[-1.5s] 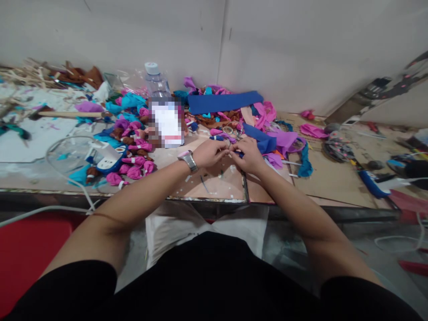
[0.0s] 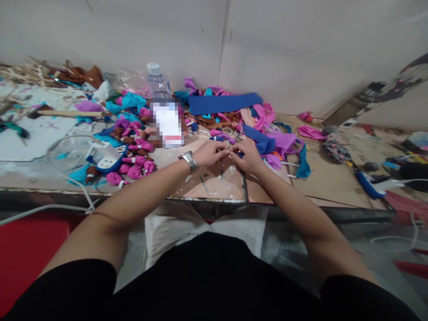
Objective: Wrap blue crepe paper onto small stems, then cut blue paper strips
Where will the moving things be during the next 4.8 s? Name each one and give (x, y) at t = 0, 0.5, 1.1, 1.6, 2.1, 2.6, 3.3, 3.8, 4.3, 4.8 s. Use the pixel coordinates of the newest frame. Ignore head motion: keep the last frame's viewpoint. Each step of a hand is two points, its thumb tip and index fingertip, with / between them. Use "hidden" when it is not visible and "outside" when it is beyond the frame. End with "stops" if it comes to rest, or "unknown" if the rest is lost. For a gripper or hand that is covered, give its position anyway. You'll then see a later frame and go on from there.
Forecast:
small stem with blue crepe paper: (230, 151) (228, 141) (222, 134) (220, 135) (220, 138) stops
left hand: (232, 153)/(225, 159) (229, 143)/(225, 145) (222, 133)/(220, 137) (219, 134)/(220, 136) (220, 136)/(219, 139) (224, 136)/(221, 138) (225, 134)/(222, 141) (224, 133)/(224, 138) stops
right hand: (229, 153)/(231, 155) (228, 143)/(229, 146) (221, 135)/(221, 138) (219, 136)/(219, 139) (220, 140)/(220, 140) (221, 139)/(221, 141) (222, 140)/(221, 137) stops

